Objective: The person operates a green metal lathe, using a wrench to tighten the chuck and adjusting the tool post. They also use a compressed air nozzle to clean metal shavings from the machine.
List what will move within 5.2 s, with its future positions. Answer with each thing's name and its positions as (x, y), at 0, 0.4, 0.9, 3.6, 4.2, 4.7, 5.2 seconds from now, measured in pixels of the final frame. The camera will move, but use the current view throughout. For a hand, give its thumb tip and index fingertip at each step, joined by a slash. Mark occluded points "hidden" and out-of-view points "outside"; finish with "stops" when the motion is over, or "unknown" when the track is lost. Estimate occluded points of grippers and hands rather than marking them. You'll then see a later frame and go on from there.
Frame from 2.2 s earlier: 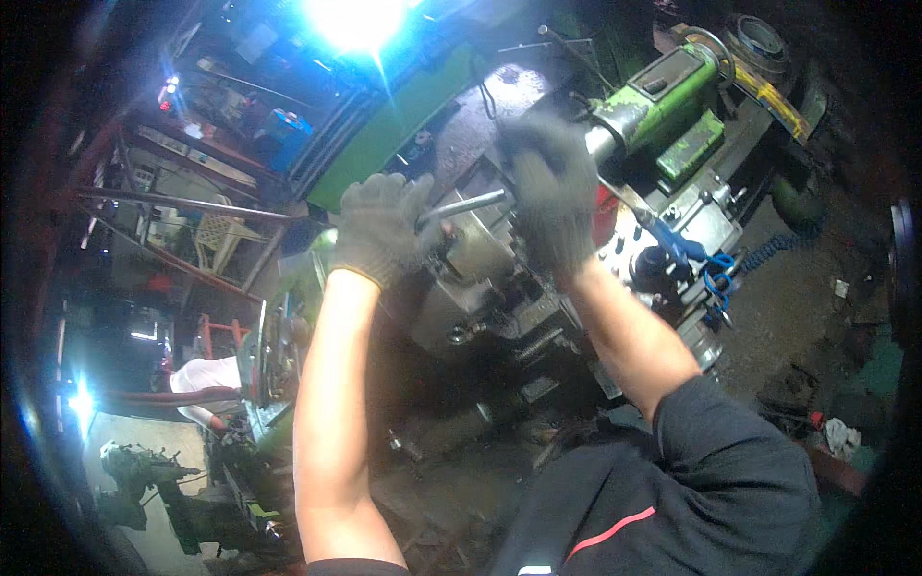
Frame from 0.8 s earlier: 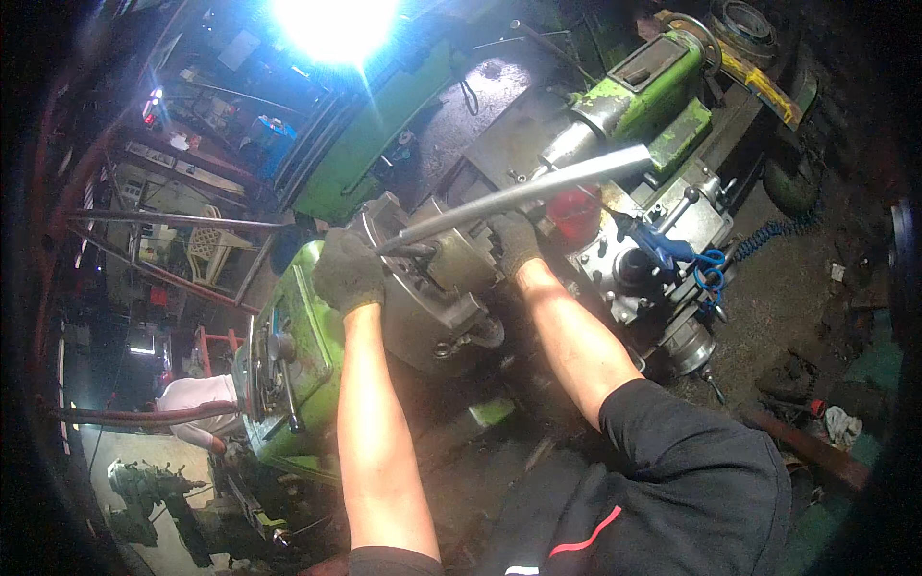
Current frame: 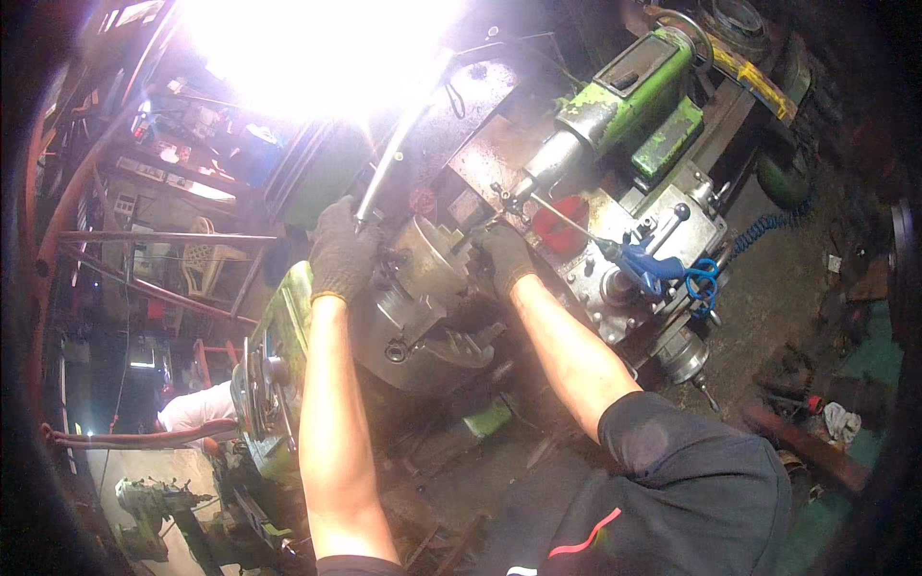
chuck key with long steel handle: (389, 158) (396, 156) (358, 225) (364, 220) (362, 230) (361, 233) (370, 231)
small metal sleeve: (486, 226) (485, 227) (490, 223) hidden hidden (525, 264) (544, 299)
left hand: (380, 214)/(349, 193) (395, 250)/(381, 188) (374, 227)/(323, 194) (429, 214)/(414, 220) (400, 216)/(394, 218) (399, 219)/(395, 220) (398, 211)/(394, 216)
right hand: (476, 227)/(481, 232) (481, 227)/(486, 235) (477, 229)/(480, 234) (513, 222)/(517, 214) (498, 233)/(503, 226) (528, 265)/(532, 253) (553, 308)/(552, 294)

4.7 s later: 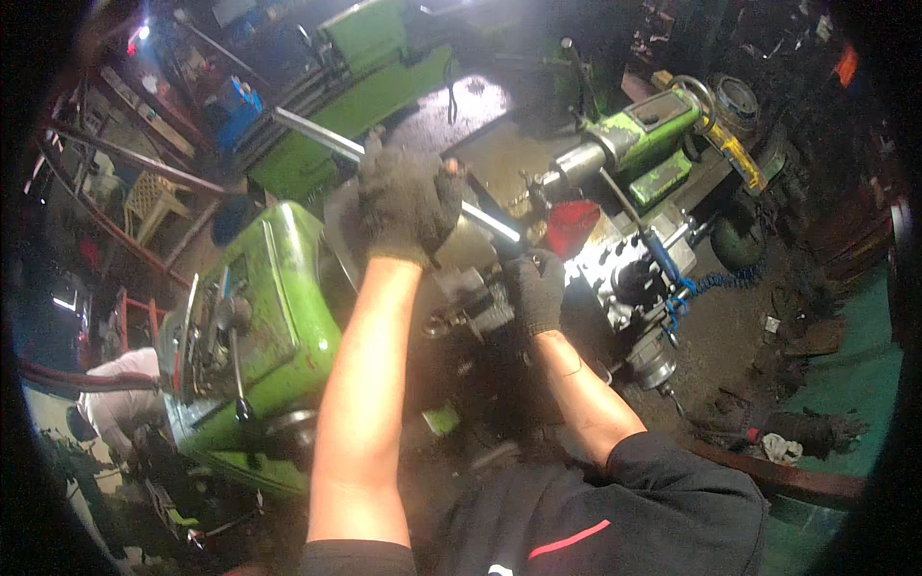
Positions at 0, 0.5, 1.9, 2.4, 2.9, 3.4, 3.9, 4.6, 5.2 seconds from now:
chuck key with long steel handle: (401, 171) (411, 172) (393, 183) (382, 196) (397, 213) (407, 202) (413, 200) (394, 212) (394, 213)
small metal sleeve: (524, 256) (529, 297) (528, 346) (520, 397) (532, 369) (548, 348) (551, 352) (531, 373) (521, 385)
left hand: (453, 165)/(437, 170) (455, 156)/(437, 165) (422, 168)/(408, 169) (388, 162)/(386, 174) (399, 168)/(393, 178) (423, 169)/(409, 168) (423, 164)/(408, 165) (394, 167)/(385, 171) (388, 164)/(386, 170)
right hand: (524, 259)/(527, 249) (533, 308)/(534, 295) (515, 359)/(515, 339) (516, 414)/(515, 393) (526, 384)/(515, 371) (559, 335)/(542, 339) (558, 341)/(539, 339) (537, 356)/(532, 371) (524, 386)/(503, 400)

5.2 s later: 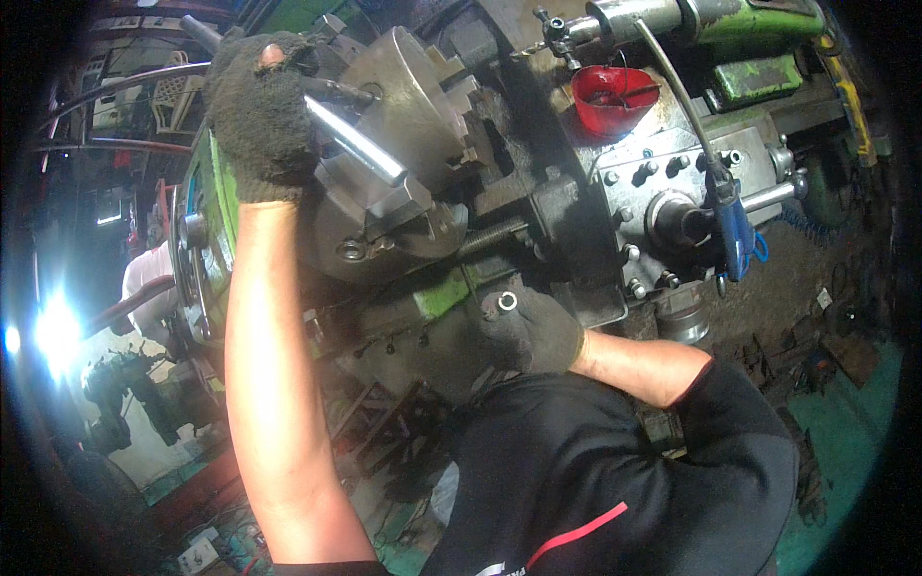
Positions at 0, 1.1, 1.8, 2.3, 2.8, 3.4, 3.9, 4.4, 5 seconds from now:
chuck key with long steel handle: (303, 102) (293, 113) (292, 108) (285, 108) (284, 109) (280, 108) (279, 106) (284, 105) (395, 56)
small metal sleeve: (507, 301) (512, 317) (494, 310) (489, 306) (507, 305) (498, 302) (496, 307) (514, 263) (552, 183)
left hand: (269, 48)/(292, 45) (258, 50)/(290, 52) (259, 51)/(293, 54) (259, 61)/(286, 55) (259, 63)/(285, 57) (244, 59)/(280, 54) (254, 60)/(278, 55) (257, 53)/(286, 52) (307, 22)/(326, 28)
right hand: (507, 306)/(484, 313) (503, 285)/(502, 340) (492, 328)/(476, 304) (491, 318)/(475, 297) (505, 318)/(477, 295) (501, 314)/(482, 291) (496, 318)/(489, 297) (502, 270)/(503, 239) (546, 197)/(555, 180)

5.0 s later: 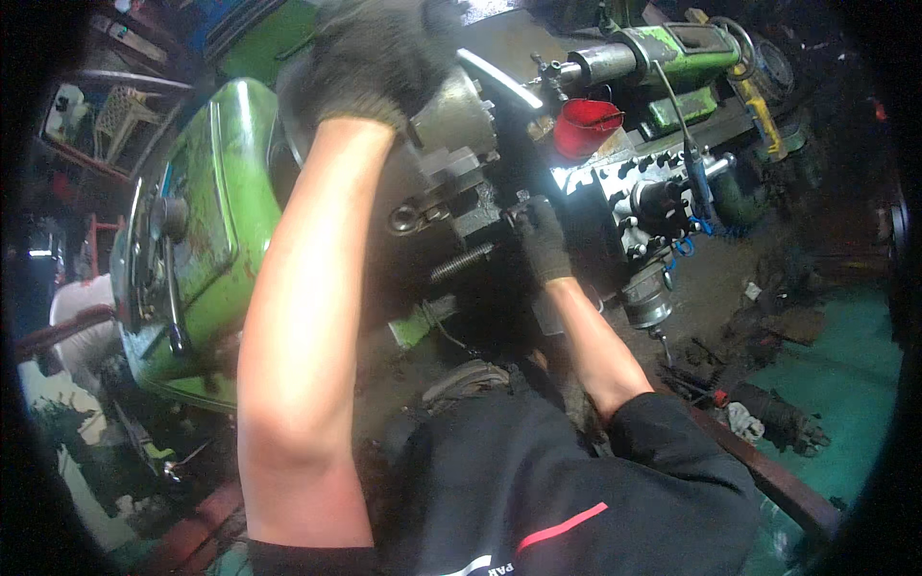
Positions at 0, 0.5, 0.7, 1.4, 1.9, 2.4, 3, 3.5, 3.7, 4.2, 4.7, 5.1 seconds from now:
chuck key with long steel handle: (468, 58) (509, 56) (529, 66) (393, 60) (344, 56) (340, 62) (362, 74) (377, 67) (387, 74) (371, 47) (367, 34) (352, 45)
small metal sleeve: (523, 200) (526, 239) (529, 311) (478, 341) (436, 330) (433, 338) (443, 346) (433, 350) (452, 305) (521, 201) (742, 107) hidden
left hand: (418, 5)/(401, 22) outside/(426, 14) outside/(425, 10) (370, 19)/(382, 8) (364, 28)/(366, 20) (367, 49)/(359, 25) (377, 51)/(379, 36) (378, 41)/(392, 20) (380, 39)/(388, 22) (427, 37)/(413, 35) (423, 47)/(409, 45) (411, 46)/(394, 55)
right hand: (520, 213)/(525, 198) (533, 243)/(535, 239) (531, 326)/(530, 311) (473, 362)/(468, 344) (443, 347)/(431, 336) (440, 362)/(436, 354) (447, 371)/(434, 361) (438, 350)/(436, 349) (440, 318)/(434, 304) (516, 216)/(526, 202) (664, 280)/(670, 246) unknown

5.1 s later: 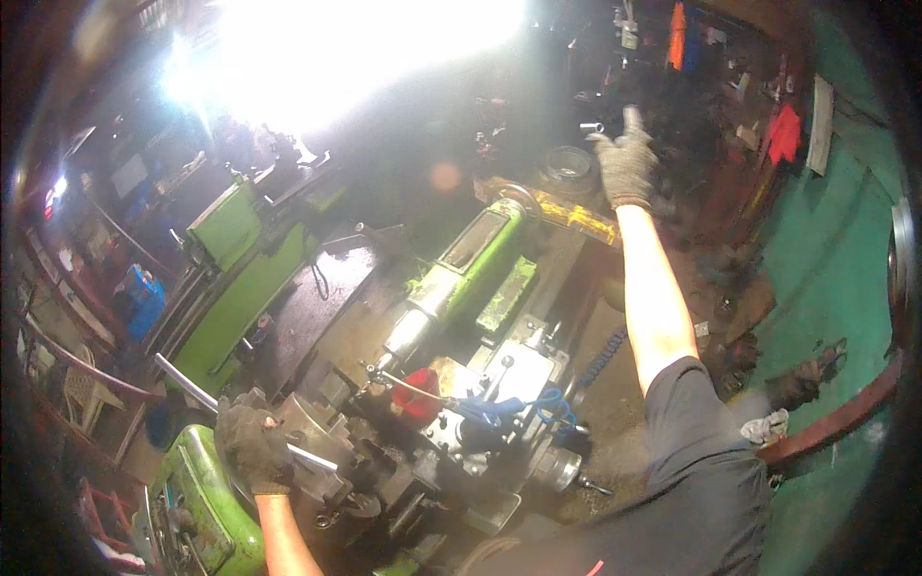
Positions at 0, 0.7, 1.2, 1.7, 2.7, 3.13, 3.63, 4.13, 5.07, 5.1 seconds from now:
chuck key with long steel handle: (245, 423) (246, 412) (268, 390) hidden hidden hidden (251, 398) (265, 392) (252, 424) (252, 422)
small metal sleeve: hidden hidden hidden hidden hidden hidden (586, 503) (418, 471) (400, 482) (399, 480)
left hand: (273, 417)/(270, 419) (263, 408)/(261, 408) (253, 371)/(244, 357) (246, 379)/(233, 370) (253, 393)/(237, 375) (237, 408)/(225, 388) (281, 390)/(271, 381) (294, 395)/(285, 387) (280, 419)/(275, 414) (280, 418)/(274, 413)
right hand: (606, 141)/(630, 116) (586, 339)/(590, 340) (633, 550)/(638, 547) (729, 533)/(733, 532) (761, 493)/(760, 495) (735, 509)/(736, 508) (602, 514)/(597, 501) (429, 477)/(424, 460) (412, 465)/(395, 459) (410, 463)/(393, 459)

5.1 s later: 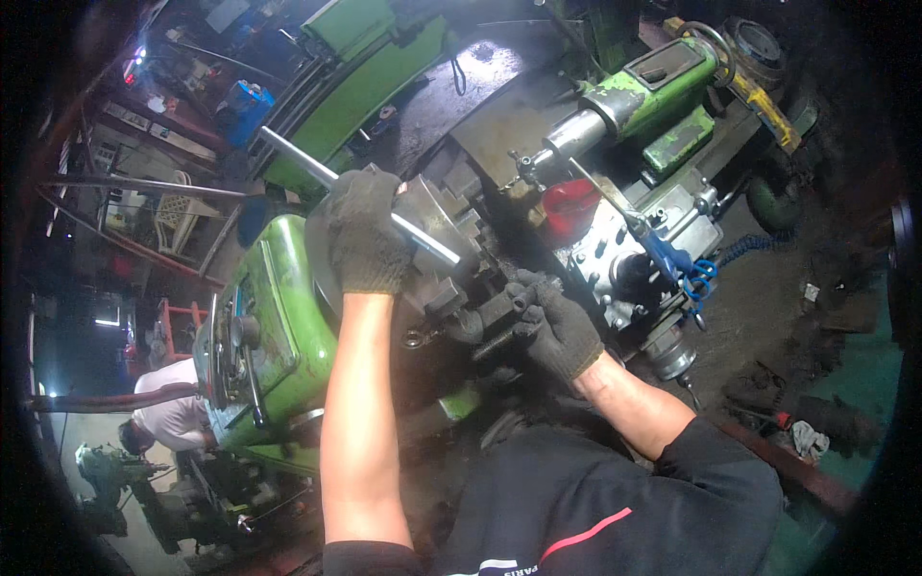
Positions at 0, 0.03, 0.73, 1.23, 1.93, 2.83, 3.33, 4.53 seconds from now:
chuck key with long steel handle: (360, 199) (362, 196) (357, 212) (360, 232) (360, 205) (365, 186) (392, 111) (501, 204)
small metal sleeve: (520, 302) (519, 299) (497, 274) (509, 213) (503, 202) (475, 214) (472, 209) hidden
left hand: (401, 195)/(395, 188) (401, 194)/(394, 186) (405, 205)/(396, 195) (408, 230)/(399, 234) (409, 200)/(396, 201) (379, 186)/(334, 149) (391, 187)/(357, 146) (380, 171)/(374, 182)
right hand: (542, 285)/(523, 273) (540, 282)/(520, 271) (518, 264)/(516, 242) (505, 217)/(505, 203) (496, 200)/(500, 188) (491, 206)/(489, 196) (486, 204)/(483, 195) (477, 210)/(480, 202)

